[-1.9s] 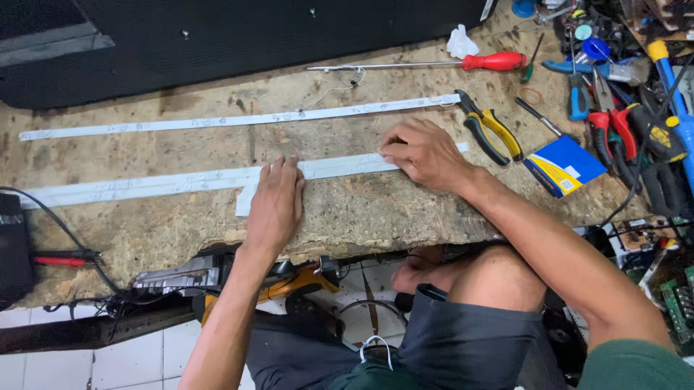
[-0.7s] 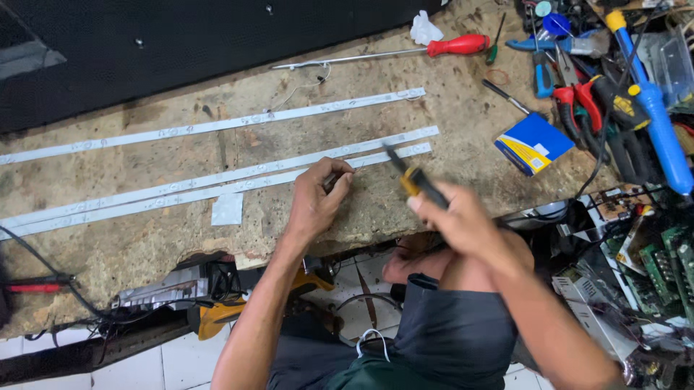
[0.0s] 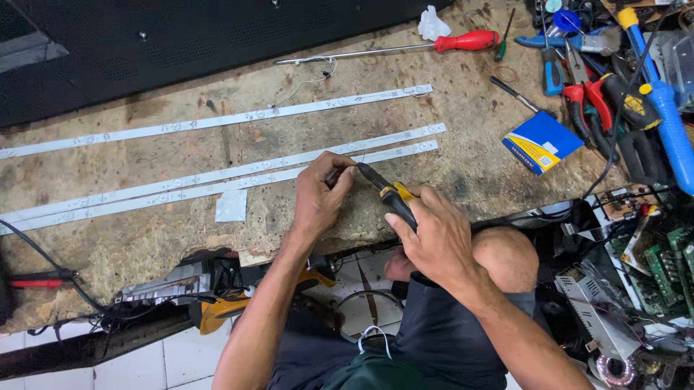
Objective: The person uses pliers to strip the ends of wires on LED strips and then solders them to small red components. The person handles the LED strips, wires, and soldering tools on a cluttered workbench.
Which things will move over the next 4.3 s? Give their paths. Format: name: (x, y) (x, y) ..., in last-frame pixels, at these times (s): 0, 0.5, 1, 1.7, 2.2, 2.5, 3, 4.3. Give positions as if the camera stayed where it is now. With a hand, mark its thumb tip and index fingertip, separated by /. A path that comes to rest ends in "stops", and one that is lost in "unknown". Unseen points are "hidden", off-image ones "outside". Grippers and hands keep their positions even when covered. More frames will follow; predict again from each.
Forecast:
yellow and black cutting pliers: (388, 191) (394, 196) (389, 197) (475, 136) (480, 144) stops
thin red wire with white connector: (337, 175) (341, 180) (341, 177) (350, 185) (341, 182) (323, 167) (356, 171) hidden
left hand: (351, 168)/(353, 166) (330, 165)/(341, 161) (341, 152)/(331, 147) (365, 172)/(350, 140) (353, 151)/(340, 133) (307, 139)/(301, 135) (364, 175)/(364, 164) (368, 160)/(366, 158)
right hand: (388, 215)/(407, 215) (395, 216)/(415, 219) (393, 221)/(409, 215) (472, 158)/(492, 154) (384, 178)/(371, 150) (374, 173)/(372, 176) (364, 171)/(360, 173) (458, 172)/(484, 179)

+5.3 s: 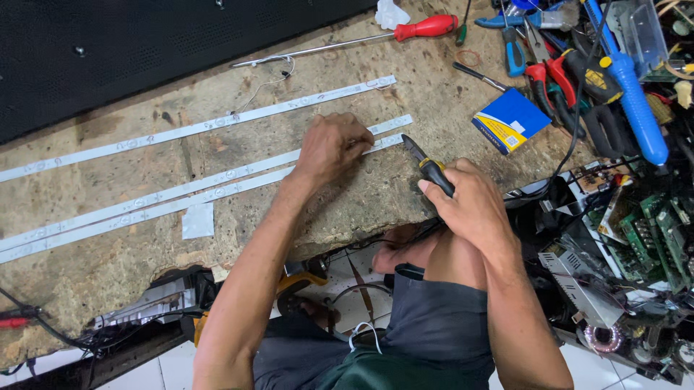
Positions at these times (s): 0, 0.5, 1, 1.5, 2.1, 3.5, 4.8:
yellow and black cutting pliers: (429, 168) (429, 168) (429, 168) (429, 168) (402, 174) (390, 165) (386, 142)
left hand: (368, 147)/(370, 144) (368, 150)/(369, 147) (368, 145)/(372, 143) (366, 147)/(370, 144) (370, 134)/(376, 129) (363, 133)/(362, 120) (326, 134)/(322, 138)
right hand: (428, 186)/(446, 193) (427, 186)/(445, 191) (426, 188)/(445, 194) (425, 188)/(444, 194) (399, 199)/(408, 197) (386, 185)/(394, 186) (377, 165)/(381, 163)

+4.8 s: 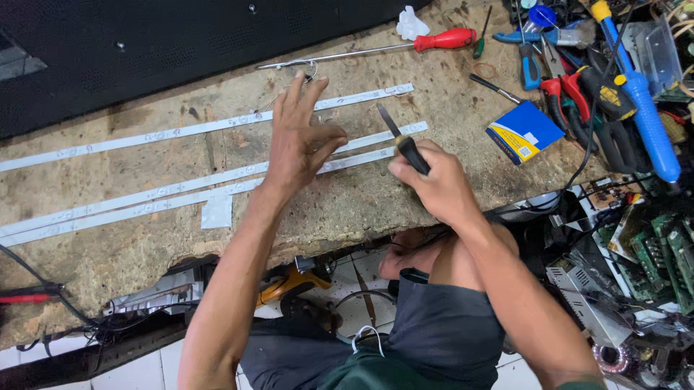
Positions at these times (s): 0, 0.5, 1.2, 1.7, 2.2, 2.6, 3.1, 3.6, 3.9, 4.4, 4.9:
yellow and black cutting pliers: (404, 144) (367, 125) (376, 147) (379, 182) (380, 184) (381, 184) (378, 184) stops
short piece of thin wire: hidden (354, 155) (346, 163) (341, 167) stops
left hand: (346, 135)/(342, 138) (352, 160)/(353, 160) (342, 167)/(345, 163) (337, 174)/(339, 166) stops
right hand: (393, 167)/(397, 166) (358, 150)/(361, 150) (368, 174)/(378, 169) (377, 201)/(393, 195) (378, 201)/(397, 197) (378, 201)/(397, 200) (379, 199)/(396, 202) (375, 197)/(395, 199) stops

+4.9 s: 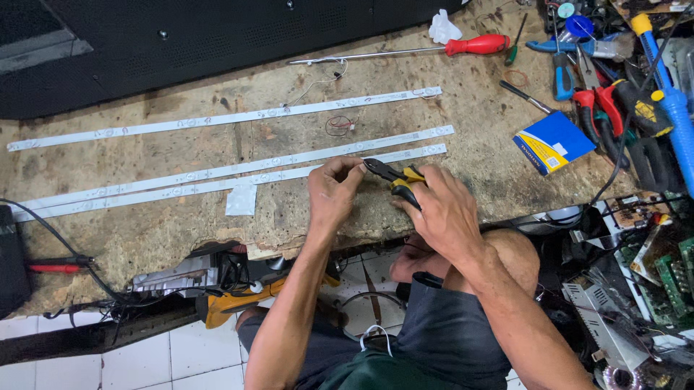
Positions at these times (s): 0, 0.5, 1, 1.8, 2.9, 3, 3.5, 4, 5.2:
yellow and black cutting pliers: (399, 180) (426, 167) (399, 167) (387, 156) (404, 186) stops
right hand: (396, 199)/(415, 197) (418, 186)/(421, 201) (380, 191)/(383, 186) (372, 174)/(375, 176) (398, 208)/(416, 204) (397, 207)/(416, 204) (398, 206)/(417, 207) (401, 205)/(420, 208) (405, 210)/(423, 212)

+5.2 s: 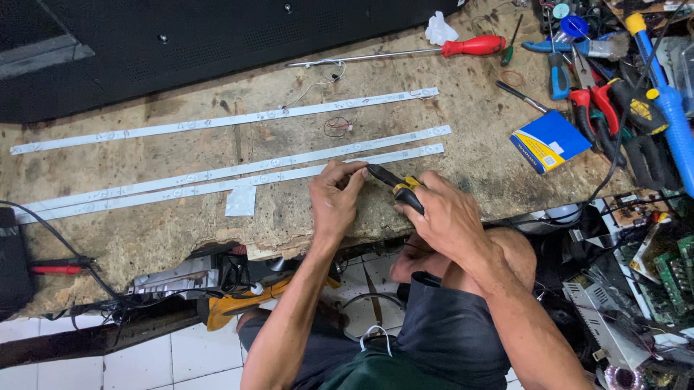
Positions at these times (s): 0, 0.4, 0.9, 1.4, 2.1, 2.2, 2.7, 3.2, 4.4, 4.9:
yellow and black cutting pliers: (401, 187) (403, 187) (403, 185) (403, 188) (398, 172) (393, 181) (396, 166) (397, 167) (457, 110) (475, 131)
short piece of thin wire: (367, 167) (367, 166) (367, 165) (367, 168) (363, 149) (359, 146) (364, 143) (362, 145) (369, 146) (360, 154)
left hand: (363, 173)/(364, 165) (364, 169)/(365, 162) (364, 169)/(366, 164) (376, 175)/(380, 174) (364, 150)/(364, 148) (357, 146)/(358, 146) (362, 147)/(367, 143) (358, 146)/(363, 147) (367, 144)/(366, 143) (362, 153)/(359, 154)
right hand: (403, 209)/(420, 211) (402, 208)/(421, 210) (402, 206)/(421, 207) (400, 208)/(417, 210) (388, 188)/(398, 204) (389, 184)/(389, 206) (384, 172)/(415, 195) (389, 175)/(415, 192) (440, 129)/(442, 124) (385, 142)/(384, 135)

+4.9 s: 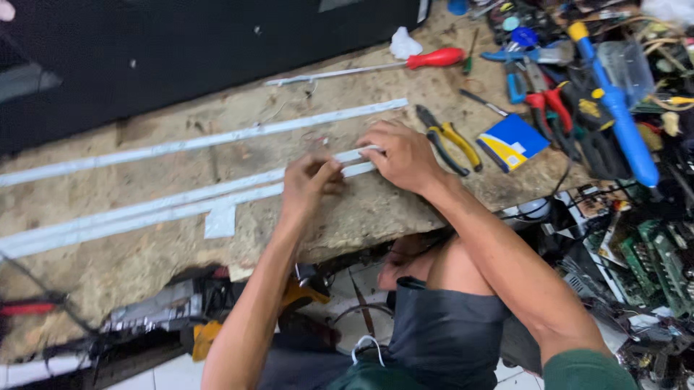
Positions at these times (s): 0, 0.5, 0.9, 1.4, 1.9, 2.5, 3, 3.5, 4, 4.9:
short piece of thin wire: (338, 165) (326, 166) (321, 159) (317, 158) (314, 151) (322, 153) (319, 153) (316, 152) (316, 152) (323, 155)
blue solder spool: (524, 38) (524, 38) (518, 29) (447, 17) (345, 135) (340, 140) (332, 144) (337, 140) (332, 133) (344, 86)
left hand: (340, 163)/(338, 165) (325, 169)/(326, 167) (319, 160)/(321, 162) (315, 158)/(317, 159) (312, 149)/(311, 147) (321, 154)/(319, 152) (317, 155)/(317, 153) (314, 154)/(315, 151) (314, 154)/(314, 150) (320, 157)/(324, 154)
right hand: (362, 151)/(360, 145) (475, 57)/(474, 67) (511, 39)/(525, 23) (445, 27)/outside (338, 144)/(351, 116) (352, 134)/(356, 120) (329, 146)/(329, 137) (352, 152)/(356, 147) (331, 135)/(342, 95) (344, 99)/(346, 71)

